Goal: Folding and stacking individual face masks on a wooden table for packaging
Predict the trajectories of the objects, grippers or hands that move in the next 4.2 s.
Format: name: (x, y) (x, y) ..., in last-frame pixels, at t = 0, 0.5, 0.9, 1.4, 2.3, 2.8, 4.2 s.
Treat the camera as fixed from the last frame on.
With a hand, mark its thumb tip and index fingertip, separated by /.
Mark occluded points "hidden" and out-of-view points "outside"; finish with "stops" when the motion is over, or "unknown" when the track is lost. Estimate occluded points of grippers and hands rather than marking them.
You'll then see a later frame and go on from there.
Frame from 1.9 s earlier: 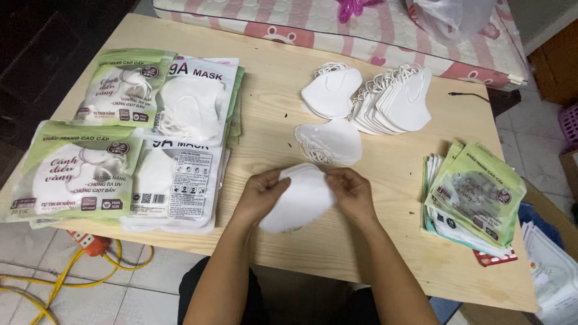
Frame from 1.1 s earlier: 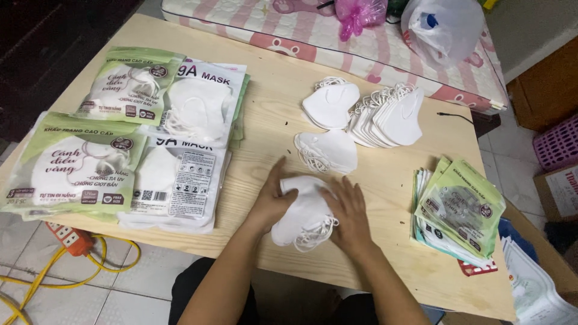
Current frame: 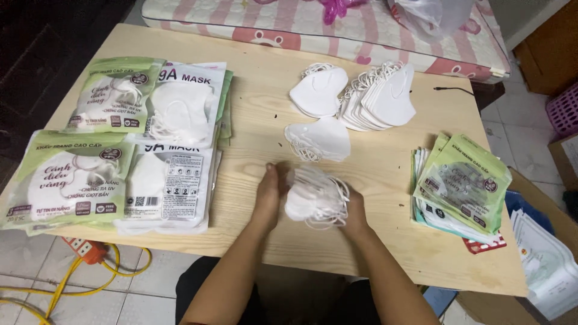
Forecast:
thick bundle of white face masks: (313, 195) (302, 207) (324, 180) (291, 189) (288, 204) stops
left hand: (269, 162)/(283, 165) (297, 195)/(299, 189) (291, 173)/(271, 158) (278, 164)/(289, 171) (281, 166)/(290, 185) (281, 167)/(290, 186) (283, 166)/(296, 185)
right hand: (321, 202)/(323, 188) (353, 182)/(349, 168) (337, 187)/(344, 177) (289, 214)/(300, 198) (298, 225)/(297, 204) stops

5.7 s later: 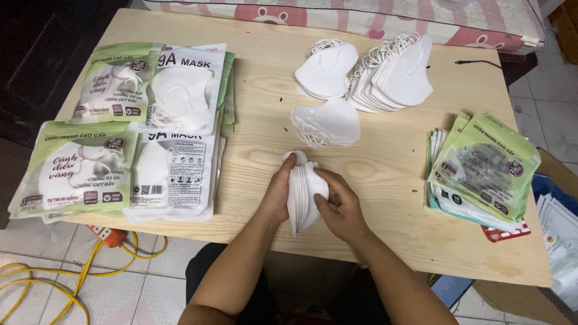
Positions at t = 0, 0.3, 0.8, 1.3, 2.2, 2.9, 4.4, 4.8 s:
left hand: (302, 153)/(313, 163) (299, 156)/(309, 166) (298, 157)/(309, 163) (298, 155)/(311, 163) (300, 157)/(311, 162) (299, 157)/(310, 163) (297, 156)/(303, 162) (301, 158)/(299, 154)
right hand: (318, 194)/(318, 170) (308, 202)/(308, 185) (322, 189)/(313, 175) (321, 192)/(317, 173) (314, 198)/(314, 181) (311, 201)/(313, 183) (319, 195)/(321, 166) (326, 188)/(337, 161)

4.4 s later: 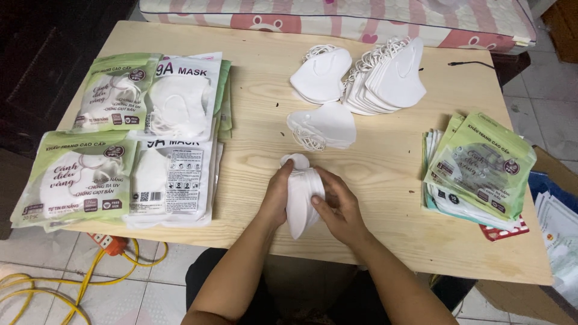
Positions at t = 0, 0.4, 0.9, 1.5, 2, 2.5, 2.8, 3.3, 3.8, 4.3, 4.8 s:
thick bundle of white face masks: (303, 195) (310, 187) (317, 176) (240, 139) (239, 135) (279, 151) (375, 165) (383, 176) (385, 178) (357, 193) (336, 213)
green plastic mask pouch: (481, 164) (481, 164) (481, 164) (491, 158) (470, 160) (312, 198) (313, 195) (297, 190) (280, 189) (268, 191) (267, 185)
left hand: (294, 159)/(301, 166) (298, 161)/(296, 158) (324, 184)/(319, 168) (251, 151)/(247, 135) (249, 145)/(240, 127) (299, 147)/(285, 159) (331, 200)/(318, 174) (336, 215)/(336, 180) (310, 215)/(315, 200) (306, 205)/(306, 198) (301, 200)/(300, 194)
right hand: (315, 197)/(317, 168) (323, 190)/(333, 163) (342, 180)/(346, 171) (464, 191)/(463, 177) (460, 177)/(456, 180) (321, 193)/(306, 165) (378, 169)/(397, 168) (392, 185)/(399, 175) (392, 189)/(400, 177) (371, 206)/(372, 185) (353, 215)/(346, 200)

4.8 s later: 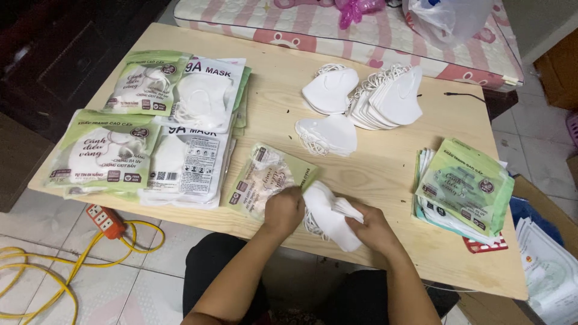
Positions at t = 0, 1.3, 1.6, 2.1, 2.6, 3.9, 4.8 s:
thick bundle of white face masks: (331, 215) (310, 186) (312, 188) (332, 236) (278, 207) (189, 164) (189, 164)
green plastic mask pouch: (271, 183) (311, 186) (316, 190) (328, 235) (278, 201) (193, 159) (193, 159)
small pile of white face masks: (327, 135) (327, 135) (327, 135) (327, 135) (327, 135) (323, 133) (317, 158)
left hand: (301, 199)/(300, 195) (340, 219)/(341, 194) (347, 225)/(349, 201) (327, 216)/(335, 219) (248, 184)/(232, 180) (292, 165)/(294, 158) (300, 161)/(301, 158)
right hand: (347, 217)/(341, 204) (334, 216)/(334, 207) (335, 211)/(336, 214) (344, 234)/(350, 203) (294, 212)/(300, 205) (340, 138)/(366, 135) (339, 174)/(352, 162)

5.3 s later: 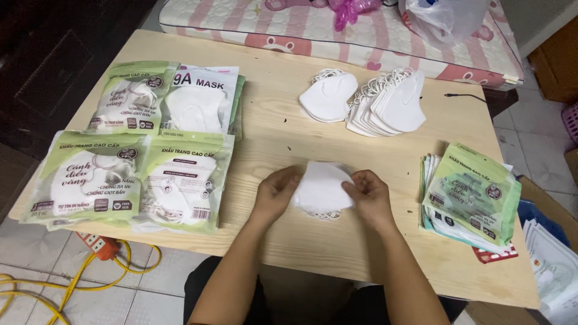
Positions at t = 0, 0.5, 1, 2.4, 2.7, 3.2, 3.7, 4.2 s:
white folded face mask: (322, 187) (300, 213) (302, 211) (281, 228) hidden hidden hidden hidden
white folded face mask: hidden (332, 183) (335, 180) (309, 209) (299, 198) (291, 193) (292, 195) hidden
white folded face mask: hidden hidden hidden hidden (338, 182) (348, 175) (332, 206) (309, 209)
left hand: (300, 176)/(298, 169) (295, 192)/(305, 191) (299, 194)/(304, 193) (299, 188)/(305, 193) (286, 179)/(294, 183) (274, 176)/(281, 176) (286, 179)/(294, 176) (291, 183)/(301, 183)
right hand: (345, 186)/(353, 179) (338, 179)/(348, 166) (352, 179)/(358, 172) (327, 192)/(326, 191) (343, 178)/(351, 169) (366, 170)/(371, 165) (338, 193)/(338, 186) (328, 189)/(329, 185)

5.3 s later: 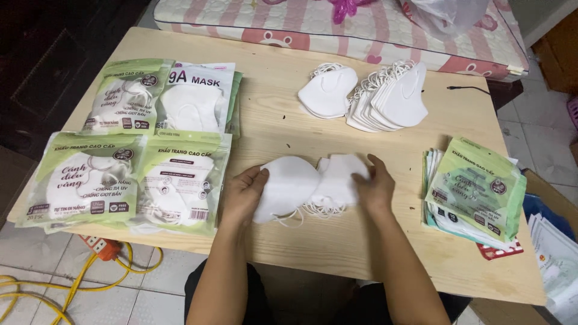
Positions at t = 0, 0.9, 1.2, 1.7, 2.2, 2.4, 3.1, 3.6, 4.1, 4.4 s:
white folded face mask: (341, 179) (305, 204) (290, 188) (288, 187) (280, 182) (286, 193) hidden hidden hidden hidden
white folded face mask: hidden hidden (332, 181) (338, 181) (354, 192) (327, 207) (304, 206) (310, 213) (305, 209) (283, 179)
left hand: (263, 169)/(269, 168) (294, 185)/(300, 182) (274, 170)/(279, 167) (268, 170)/(272, 168) (267, 168)/(271, 164) (281, 177)/(288, 176) (290, 185)/(298, 188) (292, 183)/(300, 186) (295, 187)/(298, 187) (254, 165)/(260, 158)
right hand: (353, 176)/(370, 156) (323, 186)/(323, 182) (346, 174)/(349, 168) (351, 176)/(355, 169) (386, 173)/(389, 163) (351, 184)/(354, 171) (331, 188)/(333, 183) (333, 188)/(333, 182) (330, 185)/(329, 181) (335, 182)/(352, 168)

